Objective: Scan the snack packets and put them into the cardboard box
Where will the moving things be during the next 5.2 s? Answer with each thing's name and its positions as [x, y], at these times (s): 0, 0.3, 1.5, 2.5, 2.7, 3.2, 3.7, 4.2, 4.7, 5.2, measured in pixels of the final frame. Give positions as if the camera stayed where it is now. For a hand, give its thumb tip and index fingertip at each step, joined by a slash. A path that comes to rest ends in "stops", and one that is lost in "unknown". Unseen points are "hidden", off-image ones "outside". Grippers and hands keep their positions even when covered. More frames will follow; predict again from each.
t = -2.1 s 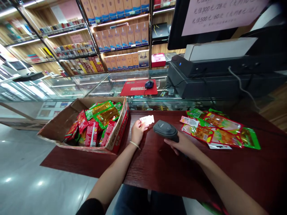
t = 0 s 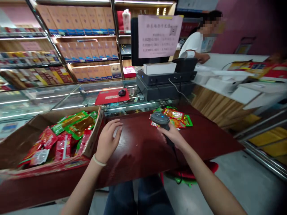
gray handheld barcode scanner: [161, 121] [176, 119] [143, 118] [142, 125] [143, 124] [136, 116] [103, 120] [123, 117] [155, 110] [162, 110]
small orange snack packet with red edge: [156, 124] [156, 124] [129, 131] [122, 125] [122, 125] [99, 120] [38, 150] hidden hidden hidden
left hand: [120, 129]/[123, 125] [145, 126]/[147, 122] [126, 135]/[123, 128] [122, 127]/[119, 127] [122, 127]/[119, 127] [92, 124]/[90, 119] [28, 146]/[24, 138] [59, 131]/[62, 126] [130, 122]/[130, 119] [149, 123]/[148, 118]
right hand: [157, 127]/[161, 126] [172, 126]/[176, 126] [141, 125]/[145, 124] [140, 133]/[142, 128] [140, 131]/[143, 128] [131, 125]/[138, 130] [98, 131]/[108, 131] [119, 125]/[126, 126] [152, 116]/[155, 117] [160, 114]/[162, 116]

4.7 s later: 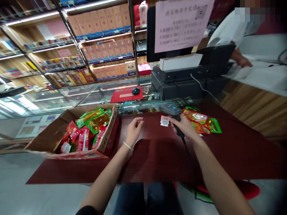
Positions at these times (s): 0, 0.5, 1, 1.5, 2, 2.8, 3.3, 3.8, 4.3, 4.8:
gray handheld barcode scanner: [171, 111] [180, 111] [178, 112] [159, 121] [156, 127] [154, 113] [123, 117] [134, 117] [179, 117] [224, 122]
small white and pink snack packet: [165, 121] [165, 121] [157, 120] [132, 123] [134, 123] [131, 115] [110, 123] [89, 131] [68, 140] [68, 140]
red and orange snack packet: [200, 128] [200, 128] [200, 128] [200, 128] [200, 128] [200, 128] [200, 128] [200, 128] [200, 128] [193, 126]
left hand: [143, 122]/[143, 119] [163, 124]/[163, 119] [159, 123]/[158, 120] [136, 125]/[135, 123] [138, 125]/[137, 124] [128, 119]/[130, 117] [58, 128]/[58, 122] [67, 125]/[71, 121] [140, 118]/[140, 114] [188, 124]/[191, 119]
right hand: [168, 118]/[171, 119] [177, 115]/[179, 118] [174, 116]/[177, 118] [157, 128]/[159, 124] [154, 135]/[156, 133] [148, 122]/[153, 124] [118, 128]/[126, 130] [129, 126]/[134, 126] [174, 124]/[178, 125] [216, 127]/[220, 130]

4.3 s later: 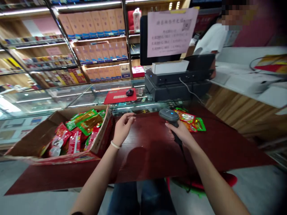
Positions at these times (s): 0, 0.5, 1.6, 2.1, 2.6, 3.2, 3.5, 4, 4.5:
gray handheld barcode scanner: [169, 117] [207, 120] [155, 113] [149, 119] [149, 119] [146, 124] [147, 122] [147, 118] [130, 118]
red and orange snack packet: [189, 127] [183, 125] [133, 121] [125, 126] [130, 126] [129, 124] [129, 125] [126, 120] [57, 135]
left hand: [133, 118]/[134, 114] [178, 123]/[180, 119] [133, 125]/[130, 124] [120, 121]/[131, 122] [127, 125]/[133, 123] [130, 126]/[130, 124] [130, 125]/[129, 124] [125, 123]/[123, 121] [53, 132]/[45, 126]
right hand: [165, 123]/[169, 124] [200, 125]/[204, 128] [152, 120]/[154, 121] [146, 125]/[148, 126] [147, 125]/[148, 126] [143, 131]/[148, 131] [145, 128]/[149, 127] [144, 125]/[149, 126] [125, 128]/[132, 130]

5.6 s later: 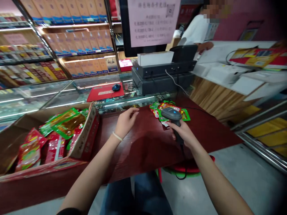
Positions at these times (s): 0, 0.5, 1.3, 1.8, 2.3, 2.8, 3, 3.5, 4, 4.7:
gray handheld barcode scanner: [172, 116] [192, 116] [154, 110] [140, 114] [138, 118] [135, 122] [135, 122] [136, 113] [118, 117] [121, 118]
red and orange snack packet: [170, 107] [173, 109] [134, 126] [129, 127] [116, 127] [116, 123] [116, 124] [117, 123] [39, 135] [58, 148]
left hand: [137, 113]/[139, 111] [169, 115]/[172, 108] [132, 131]/[131, 126] [124, 130]/[121, 124] [109, 120]/[110, 122] [115, 122]/[113, 118] [115, 122]/[113, 118] [110, 120]/[111, 118] [25, 131]/[18, 124] [25, 131]/[27, 126]
right hand: [167, 122]/[172, 124] [187, 121]/[190, 124] [152, 118]/[155, 118] [139, 120]/[141, 119] [135, 125]/[140, 123] [133, 131]/[135, 128] [133, 131]/[135, 127] [132, 122]/[138, 123] [113, 128]/[122, 129] [115, 128]/[123, 126]

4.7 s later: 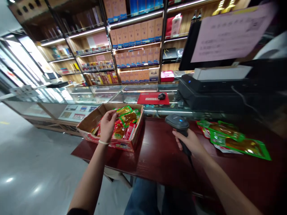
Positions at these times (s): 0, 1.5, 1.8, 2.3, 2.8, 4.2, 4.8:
gray handheld barcode scanner: [178, 124] [272, 149] [247, 144] [215, 133] [206, 125] [188, 130] [191, 128]
green-edged snack packet: [224, 130] [210, 133] [187, 135] [178, 136] [166, 124] [156, 123] [159, 123]
left hand: [117, 114]/[116, 111] [204, 142]/[207, 139] [180, 141]/[182, 140] [189, 152]/[182, 135] [160, 126]/[161, 124] [162, 125]/[158, 122] [164, 125]/[160, 123]
right hand: [172, 131]/[176, 132] [261, 155]/[266, 160] [237, 150]/[246, 157] [208, 139]/[212, 143] [200, 131]/[202, 133] [185, 136]/[187, 134] [188, 134]/[191, 135]

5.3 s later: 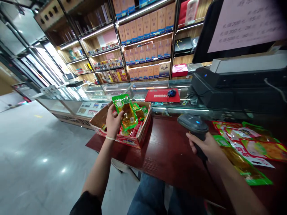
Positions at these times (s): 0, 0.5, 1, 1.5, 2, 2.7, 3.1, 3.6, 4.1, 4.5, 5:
gray handheld barcode scanner: [193, 126] [191, 128] [282, 158] outside [273, 143] [208, 127] [202, 133] [206, 129] [201, 125] [179, 123] [198, 126]
green-edged snack packet: [125, 112] [122, 123] [122, 123] [122, 123] [122, 123] [122, 123] [122, 123] [122, 123] [122, 123] hidden hidden
green-edged snack packet: [241, 161] [241, 161] [241, 161] [241, 161] [182, 126] [169, 125] [171, 126] [173, 123] [144, 107] [119, 120] [119, 123]
left hand: [124, 112]/[116, 104] [122, 118]/[122, 114] [197, 135]/[199, 131] [242, 170]/[253, 159] [179, 122]/[182, 121] [171, 129]/[168, 124] [173, 130]/[170, 127] [174, 126]/[173, 123] [139, 111]/[139, 109] [112, 117]/[111, 113] [141, 117]/[142, 115]
right hand: [186, 134]/[191, 135] [183, 137]/[190, 140] [267, 165]/[277, 172] outside [257, 150]/[262, 154] [202, 134]/[206, 134] [196, 141]/[198, 138] [201, 136]/[204, 136] [194, 133]/[200, 136] [174, 132]/[180, 132] [191, 134]/[197, 136]

